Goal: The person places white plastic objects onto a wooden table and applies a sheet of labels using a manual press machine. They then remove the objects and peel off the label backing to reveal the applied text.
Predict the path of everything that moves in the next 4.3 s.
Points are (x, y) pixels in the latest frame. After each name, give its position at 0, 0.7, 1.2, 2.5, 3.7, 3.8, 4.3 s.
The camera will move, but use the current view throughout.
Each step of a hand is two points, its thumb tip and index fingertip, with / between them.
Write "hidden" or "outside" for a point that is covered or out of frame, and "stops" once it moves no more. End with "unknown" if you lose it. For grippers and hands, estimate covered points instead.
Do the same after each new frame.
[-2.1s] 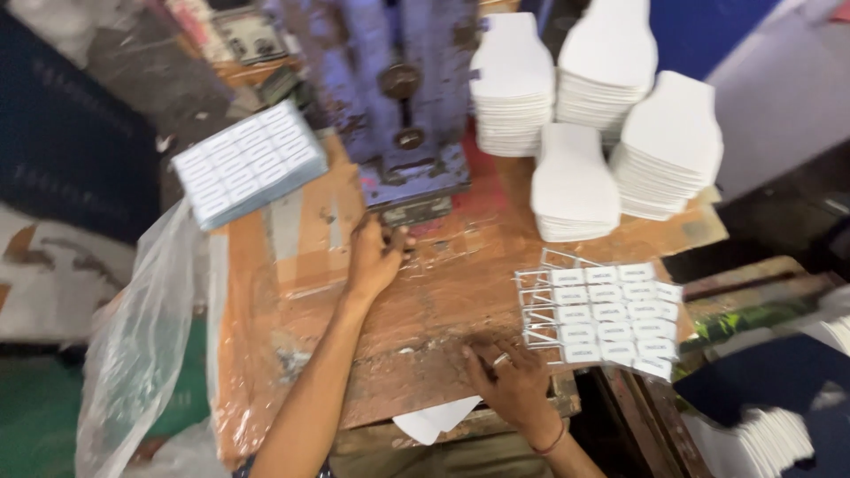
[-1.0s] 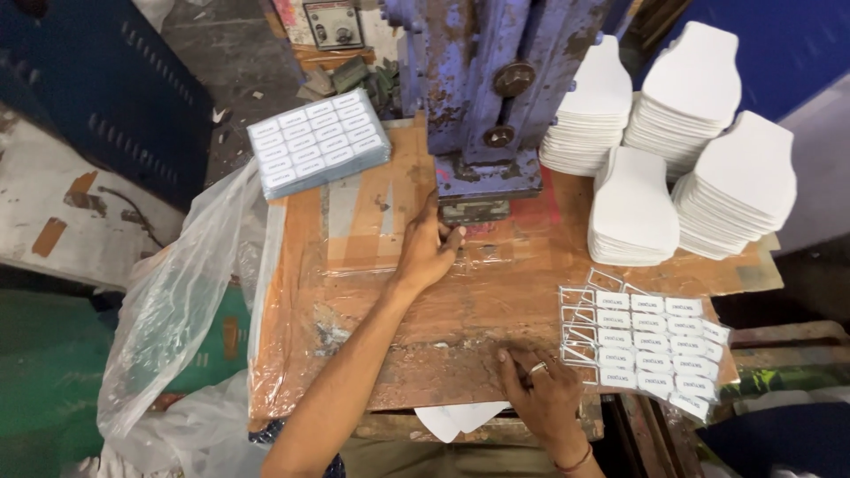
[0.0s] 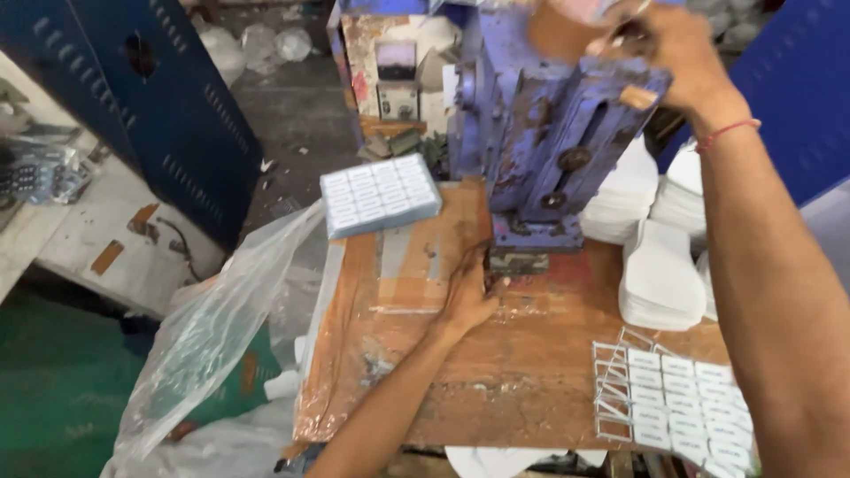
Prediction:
brown tape roll: (571, 27) outside outside hidden hidden hidden hidden
left hand: (503, 279)/(489, 240) (496, 300)/(485, 273) (490, 301)/(477, 273) (509, 293)/(496, 275) (506, 287)/(500, 255) (506, 286)/(499, 255) (518, 289)/(499, 251)
right hand: (600, 55)/(604, 29) outside outside (590, 370)/(590, 375) (598, 374)/(581, 378) (608, 374)/(582, 374) (615, 369)/(592, 354)

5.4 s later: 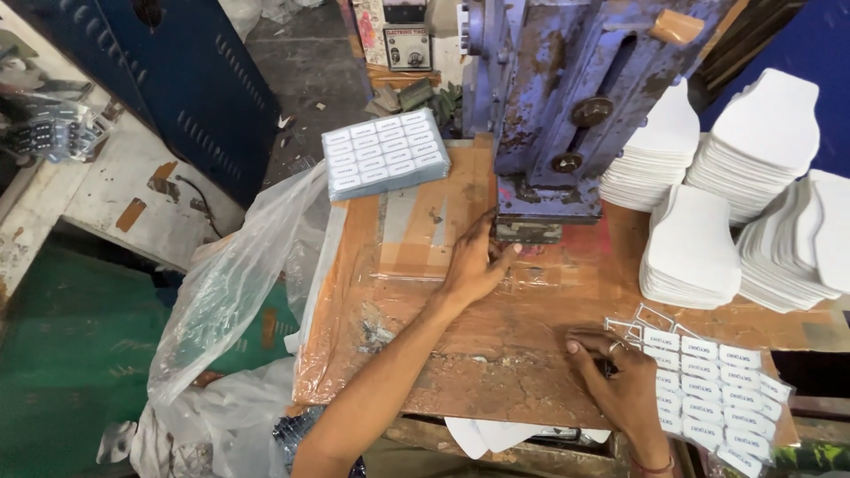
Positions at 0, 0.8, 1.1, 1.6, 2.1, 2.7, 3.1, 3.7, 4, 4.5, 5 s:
left hand: (516, 249)/(498, 207) (514, 246)/(501, 210) (512, 245)/(502, 214) (506, 242)/(498, 239) (503, 239)/(501, 226) (504, 242)/(501, 231) (506, 240)/(501, 221) (499, 241)/(494, 228) (500, 240)/(494, 233) (503, 243)/(498, 235) (507, 246)/(505, 226)
right hand: (575, 346)/(576, 335) (575, 348)/(576, 339) (575, 346)/(573, 338) (575, 342)/(577, 336) (573, 342)/(575, 337) (577, 341)/(577, 335) (576, 340)/(578, 334) (572, 342)/(576, 337) (572, 343)/(574, 339) (583, 375)/(584, 359) outside

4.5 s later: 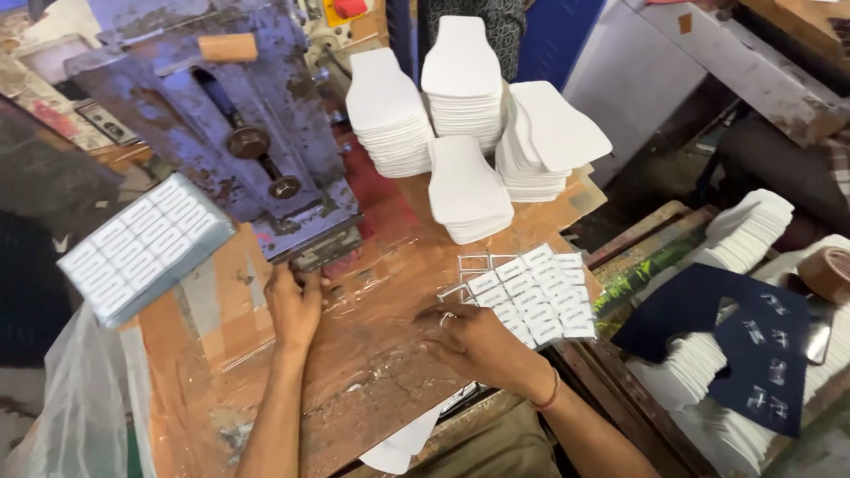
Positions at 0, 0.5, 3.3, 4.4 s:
clear plastic bottle with white cap: hidden outside (754, 44) (628, 267)
left hand: (314, 264)/(306, 259) (319, 264)/(307, 247) (310, 268)/(295, 255) (304, 279)/(289, 262)
right hand: (427, 347)/(421, 332) (598, 197)/(594, 180) (810, 18)/outside (612, 276)/(656, 260)

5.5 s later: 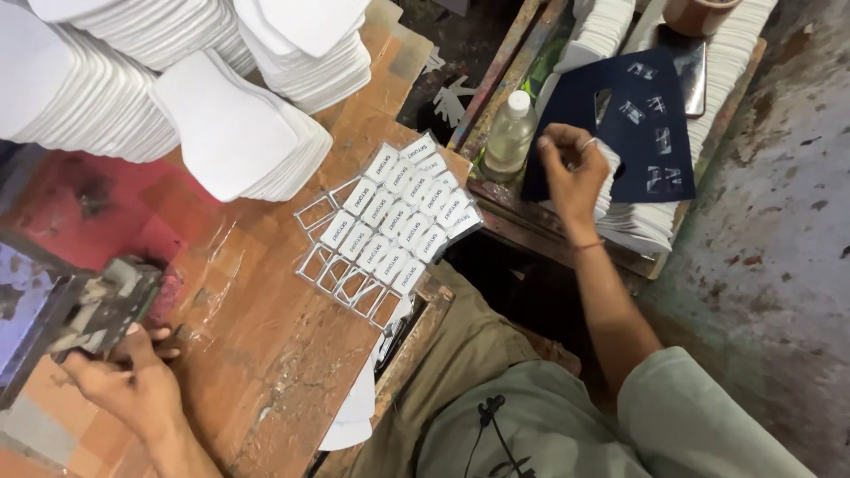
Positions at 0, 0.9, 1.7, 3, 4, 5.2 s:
label sheet with three columns of labels: (379, 235) (379, 235) (379, 235) (385, 238) (263, 375) (263, 383)
label sheet with two columns of labels: hidden hidden hidden (408, 196) (408, 196) (412, 219)
left hand: (134, 328)/(93, 325) (130, 324)/(103, 323) (119, 334)/(41, 331) (328, 278)/(306, 273) (185, 421)/(156, 401) (430, 284)/(416, 259)
right hand: (534, 141)/(559, 120) (512, 80)/(515, 76) (485, 150)/(486, 145) (506, 182)/(504, 170) (349, 319)/(342, 307) (530, 161)/(533, 163)

